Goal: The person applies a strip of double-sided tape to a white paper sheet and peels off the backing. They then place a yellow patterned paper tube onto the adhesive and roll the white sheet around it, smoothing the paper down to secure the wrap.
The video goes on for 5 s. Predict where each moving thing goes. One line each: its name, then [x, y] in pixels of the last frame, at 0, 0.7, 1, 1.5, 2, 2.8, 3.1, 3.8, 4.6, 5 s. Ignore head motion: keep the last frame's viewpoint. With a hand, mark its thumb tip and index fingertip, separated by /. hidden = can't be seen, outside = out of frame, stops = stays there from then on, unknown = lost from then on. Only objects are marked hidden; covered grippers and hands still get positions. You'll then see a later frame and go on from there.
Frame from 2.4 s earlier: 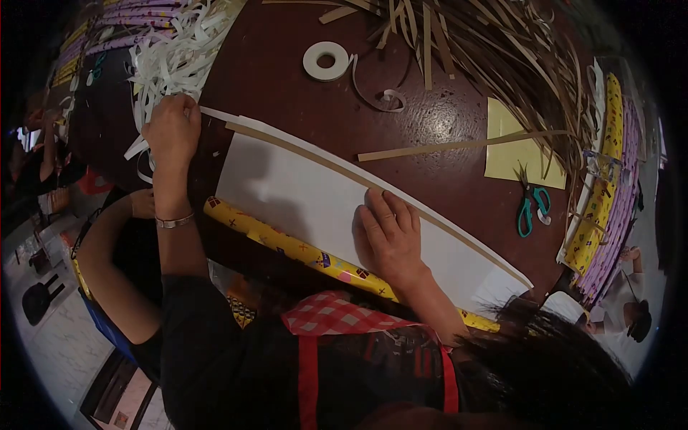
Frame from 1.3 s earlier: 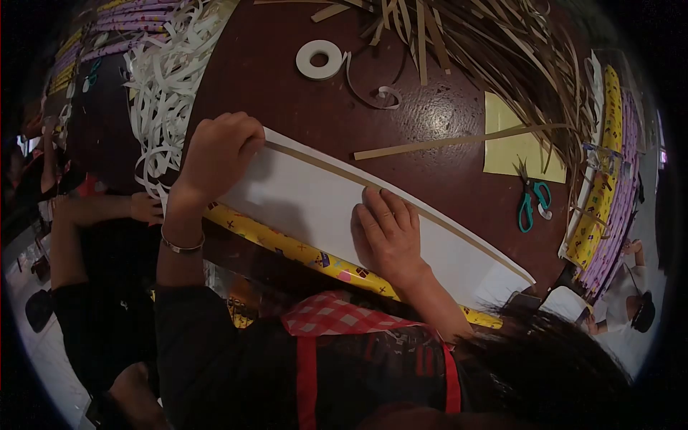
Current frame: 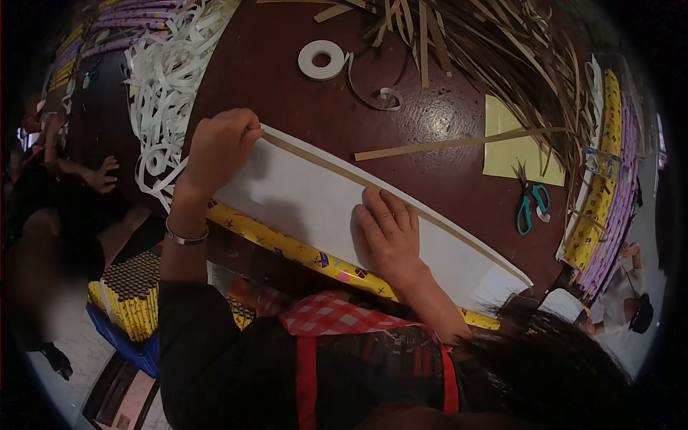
white tape backing strip: hidden [236, 128] [237, 141] [228, 139] [207, 116] hidden hidden hidden hidden hidden
left hand: [257, 128]/[248, 131] [244, 126]/[236, 120] [225, 120]/[227, 108] [238, 146]/[232, 126] [216, 116]/[214, 111] [170, 100]/[162, 95] [230, 126]/[215, 112] [233, 118]/[230, 122] stops

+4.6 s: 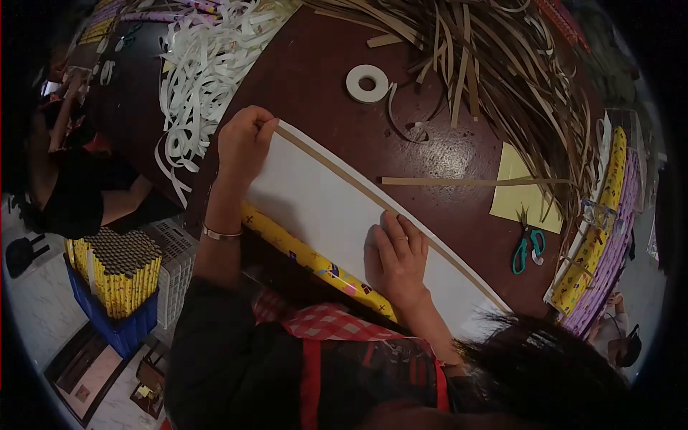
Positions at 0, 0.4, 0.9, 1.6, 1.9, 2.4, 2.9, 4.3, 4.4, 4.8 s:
yellow patterned paper tube: [331, 271] [331, 271] [331, 271] [368, 298] [371, 295] [386, 298] [406, 305] [359, 283] [362, 284] [368, 276]
left hand: [274, 121]/[268, 122] [275, 120]/[267, 122] [340, 259]/[340, 240] [346, 304]/[362, 290] [347, 290]/[363, 281] [351, 291]/[367, 281] [358, 296]/[375, 288] [340, 294]/[348, 279] [340, 293]/[347, 278] [347, 289]/[356, 274]
right hand: [377, 245]/[378, 229] [377, 245]/[378, 228] [376, 242]/[379, 228] [378, 248]/[384, 236] [386, 279]/[392, 265] [416, 328]/[428, 320] [413, 329]/[426, 322] [466, 338]/[480, 334] [438, 341]/[452, 334] [439, 329]/[450, 318]

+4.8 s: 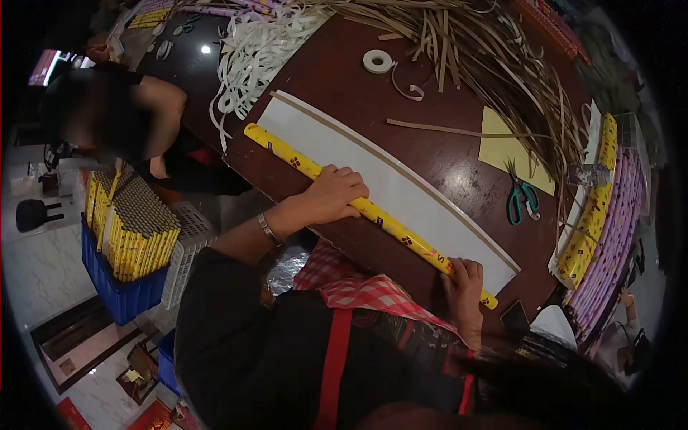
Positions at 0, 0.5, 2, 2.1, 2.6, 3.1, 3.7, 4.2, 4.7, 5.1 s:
yellow patterned paper tube: [376, 215] [386, 207] [446, 215] [448, 215] [442, 206] [409, 179] [404, 177] [413, 189] [423, 203] [428, 210]
left hand: [357, 214]/[365, 198] [360, 205]/[368, 186] [365, 177]/[381, 160] [368, 177]/[384, 159] [369, 174]/[384, 158] [375, 177]/[388, 158] [392, 179]/[390, 164] [387, 174]/[360, 162] [368, 193]/[354, 159] [336, 183]/[327, 151]
right hand: [443, 277]/[453, 261] [452, 268]/[462, 254] [465, 245]/[479, 237] [466, 245]/[480, 236] [469, 244]/[482, 232] [472, 238]/[483, 222] [475, 244]/[485, 225] [475, 254]/[491, 239] [477, 263]/[496, 255] [489, 271]/[505, 263]

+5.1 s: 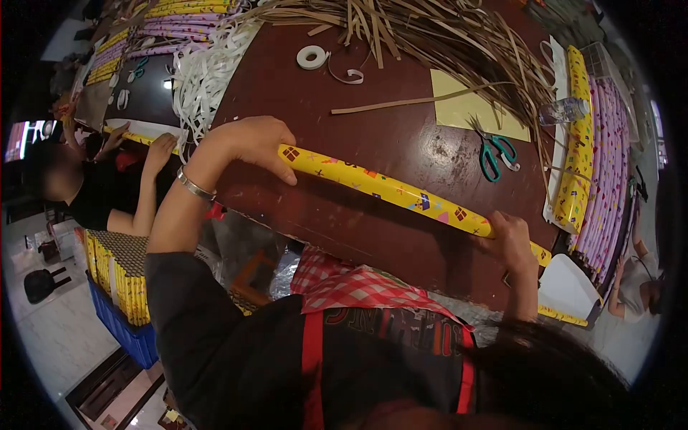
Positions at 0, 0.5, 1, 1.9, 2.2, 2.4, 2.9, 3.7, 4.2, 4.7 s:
yellow patterned paper tube: [385, 189] [394, 191] [401, 185] [401, 187] [400, 183] [399, 184] [430, 195] [436, 196] [422, 188] [404, 180]
left hand: [288, 186]/[275, 158] [260, 164]/[253, 141] [277, 133]/[289, 110] [282, 137]/[294, 115] [245, 121]/[238, 95] [260, 131]/[257, 112] [416, 202]/[435, 185] [400, 187]/[417, 172] [399, 190]/[416, 171] [400, 189]/[409, 172]
right hand: [475, 236]/[490, 224] [475, 244]/[494, 233] [474, 252]/[489, 240] [475, 252]/[488, 242] [472, 237]/[482, 228] [464, 230]/[474, 221] [450, 216]/[458, 208] [492, 238]/[515, 223] [473, 226]/[501, 203] [397, 211]/[414, 176]

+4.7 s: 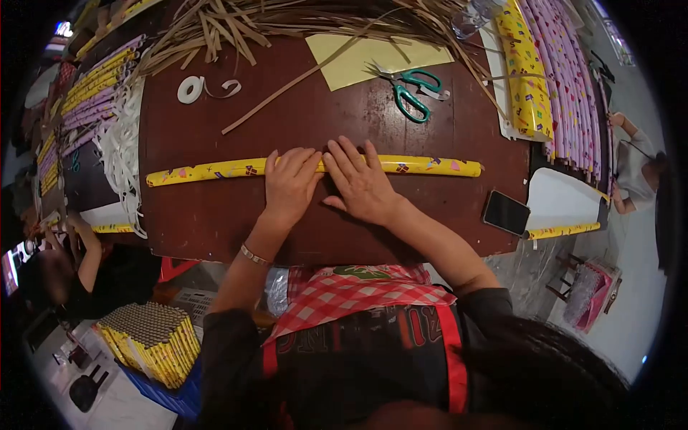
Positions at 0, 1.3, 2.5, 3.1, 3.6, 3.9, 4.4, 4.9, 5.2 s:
yellow patterned paper tube: [318, 164] [300, 167] [297, 164] [293, 167] [293, 167] [291, 167] [286, 163] [291, 161] [294, 158]
left hand: [318, 175]/[318, 154] [289, 179]/[280, 166] [277, 179]/[271, 155] [285, 181]/[284, 173] [282, 181]/[283, 175] [281, 181]/[283, 173] [300, 186]/[304, 174] [269, 179]/[262, 157] [269, 172]/[271, 158]
right hand: [326, 199]/[327, 155] [350, 179]/[347, 149] [347, 175]/[335, 150] [309, 179]/[297, 156] [309, 178]/[297, 154] [307, 178]/[297, 154] [319, 172]/[305, 149] [329, 170]/[316, 145] [309, 167]/[286, 147]

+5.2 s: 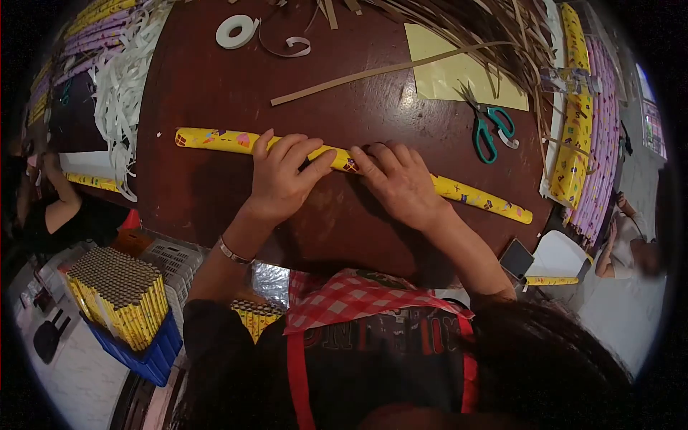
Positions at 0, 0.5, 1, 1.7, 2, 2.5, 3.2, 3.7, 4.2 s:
yellow patterned paper tube: [358, 163] [412, 175] [433, 179] [445, 185] [447, 190] [442, 190] [414, 186] [393, 180] [385, 178]
left hand: [322, 170]/[331, 155] [324, 164]/[327, 155] [378, 175]/[398, 155] [412, 185]/[434, 169] [414, 190]/[436, 177] [419, 190]/[435, 185] [366, 191]/[384, 174] [387, 189]/[407, 182] [366, 186]/[380, 178]
right hand: [370, 178]/[354, 148] [379, 178]/[378, 141] [411, 188]/[418, 166] [425, 201]/[434, 194] [435, 202]/[450, 197] [432, 202]/[446, 198] [438, 203]/[450, 198] [437, 205]/[447, 196] [438, 205]/[445, 190]

